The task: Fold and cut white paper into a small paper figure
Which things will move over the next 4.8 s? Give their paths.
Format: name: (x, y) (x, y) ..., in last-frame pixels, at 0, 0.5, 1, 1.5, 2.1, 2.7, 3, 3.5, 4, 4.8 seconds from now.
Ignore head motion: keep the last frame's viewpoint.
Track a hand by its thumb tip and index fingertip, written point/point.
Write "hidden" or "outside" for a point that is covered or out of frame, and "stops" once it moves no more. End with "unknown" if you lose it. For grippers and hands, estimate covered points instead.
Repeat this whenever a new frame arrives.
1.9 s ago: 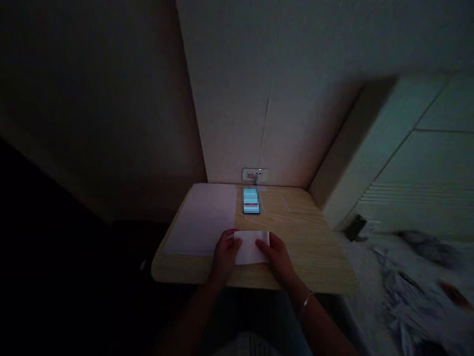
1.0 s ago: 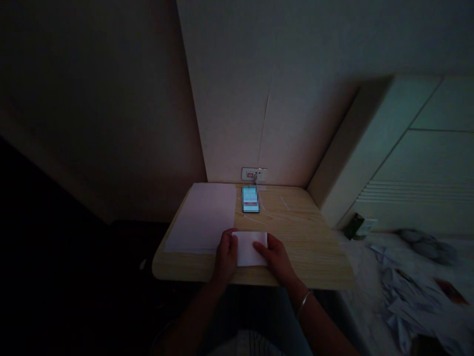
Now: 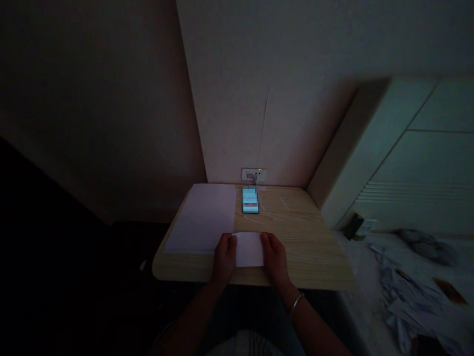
folded white paper: (250, 249) (250, 249) (249, 272) (238, 260) (248, 268) (252, 267) (247, 265) (248, 266) (254, 268) (247, 282)
left hand: (236, 236)/(237, 241) (234, 237)/(235, 244) (252, 243)/(253, 244) (233, 232)/(233, 236) (243, 243)/(243, 247) (242, 248)/(241, 243) (235, 246)/(234, 243) (237, 248)/(235, 247) (245, 261)/(245, 248) (249, 261)/(251, 256)
right hand: (264, 235)/(259, 241) (266, 236)/(264, 245) (253, 245)/(254, 254) (264, 245)/(267, 255) (249, 247)/(252, 254) (260, 246)/(255, 242) (264, 267)/(252, 264) (265, 269)/(253, 268) (269, 253)/(277, 266) (267, 242)/(270, 244)

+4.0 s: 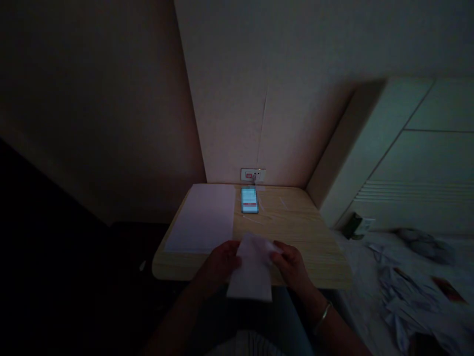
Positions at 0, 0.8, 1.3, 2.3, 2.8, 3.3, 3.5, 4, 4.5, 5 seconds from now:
folded white paper: (253, 267) (246, 281) (240, 281) (256, 273) (253, 277) (255, 277) (262, 277) (263, 275) (252, 256) (250, 257)
left hand: (244, 260)/(244, 248) (248, 260)/(250, 256) (239, 248)/(243, 248) (255, 260)/(257, 244) (245, 239)/(254, 239) (259, 262)/(259, 241) (260, 273)/(262, 241) (257, 271)/(261, 244) (246, 249)/(246, 240) (243, 243)/(246, 245)
right hand: (268, 252)/(275, 265) (266, 242)/(269, 243) (266, 256)/(269, 255) (259, 244)/(264, 243) (264, 253)/(255, 244) (261, 245)/(260, 251) (266, 239)/(267, 238) (275, 233)/(274, 239) (261, 244)/(262, 249) (260, 246)/(260, 251)

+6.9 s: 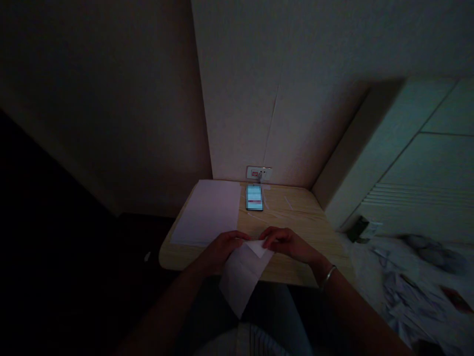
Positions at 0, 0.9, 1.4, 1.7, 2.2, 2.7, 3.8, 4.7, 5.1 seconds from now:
folded white paper: (244, 273) (258, 273) (264, 270) (264, 282) (258, 274) (258, 273) (254, 273) (261, 260) (258, 265)
left hand: (245, 241)/(250, 241) (255, 248)/(256, 248) (259, 250)/(256, 244) (256, 247)/(253, 238) (255, 236)/(255, 235) (253, 230)/(250, 234) (247, 226)/(247, 227) (240, 246)/(237, 240) (252, 241)/(251, 248)
right hand: (267, 246)/(265, 250) (267, 234)/(264, 229) (266, 231)/(270, 231) (260, 236)/(261, 240) (250, 247)/(251, 253) (251, 246)/(257, 246) (252, 247)/(255, 257) (268, 233)/(269, 244) (258, 241)/(260, 251)

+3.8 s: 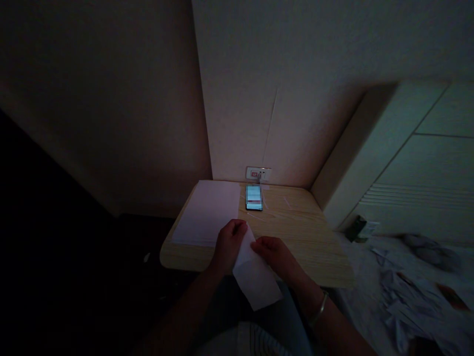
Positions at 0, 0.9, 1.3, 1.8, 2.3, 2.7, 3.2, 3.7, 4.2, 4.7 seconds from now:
folded white paper: (254, 270) (261, 257) (258, 262) (257, 274) (257, 276) (256, 278) (261, 268) (255, 274) (253, 281) (247, 279)
left hand: (246, 224)/(247, 226) (240, 244)/(237, 239) (252, 239)/(251, 246) (256, 246)/(253, 254) (258, 250)/(257, 256) (258, 253)/(255, 260) (249, 248)/(252, 250) (253, 247)/(250, 255) (250, 240)/(253, 253) (249, 252)/(251, 236)
right hand: (252, 244)/(255, 254) (267, 232)/(268, 242) (258, 239)/(259, 249) (256, 241)/(255, 245) (262, 235)/(262, 242) (270, 228)/(268, 240) (274, 227)/(271, 235) (262, 238)/(261, 239) (261, 253)/(251, 248) (256, 253)/(251, 235)

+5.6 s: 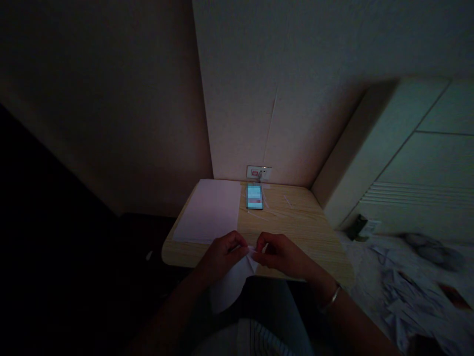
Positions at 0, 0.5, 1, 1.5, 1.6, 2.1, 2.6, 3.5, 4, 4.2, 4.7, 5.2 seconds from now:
folded white paper: (234, 277) (236, 274) (240, 270) (243, 266) (243, 266) (245, 265) (246, 273) (246, 273) (248, 261) (248, 265) (247, 271) (245, 260)
left hand: (248, 248)/(245, 250) (248, 247)/(245, 248) (246, 244)/(245, 244) (242, 239)/(243, 240) (243, 239)/(243, 240) (245, 238)/(241, 240) (248, 241)/(246, 246) (249, 228)/(245, 234) (245, 236)/(242, 239) (243, 236)/(244, 234) (239, 247)/(242, 239) (244, 239)/(244, 240)
right hand: (255, 256)/(258, 255) (253, 257)/(262, 257) (251, 248)/(259, 248) (254, 238)/(256, 244) (254, 238)/(256, 243) (254, 239)/(257, 250) (252, 242)/(256, 251) (252, 240)/(258, 250) (257, 237)/(261, 247) (257, 238)/(260, 248) (257, 248)/(259, 256) (260, 240)/(259, 246)

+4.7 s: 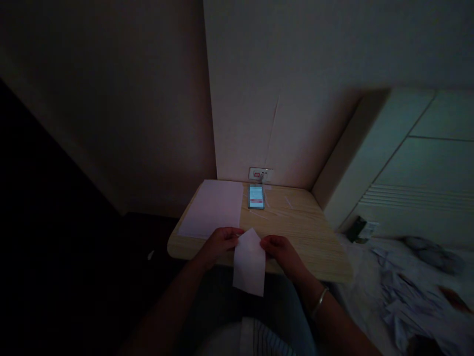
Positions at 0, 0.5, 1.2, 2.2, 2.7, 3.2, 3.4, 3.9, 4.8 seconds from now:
folded white paper: (250, 263) (248, 254) (247, 229) (250, 233) (247, 235) (246, 233) (246, 234) (247, 232) (247, 224)
left hand: (243, 241)/(245, 234) (247, 234)/(247, 236) (240, 212)/(241, 213) (237, 213)/(242, 214) (237, 218)/(237, 218) (234, 218)/(234, 218) stops
right hand: (259, 242)/(261, 250) (262, 235)/(261, 241) (265, 223)/(260, 227) (259, 241)/(260, 247) (264, 250)/(254, 244) (257, 258)/(251, 242) (251, 262)/(244, 252) (250, 264)/(244, 251) (264, 240)/(264, 242)

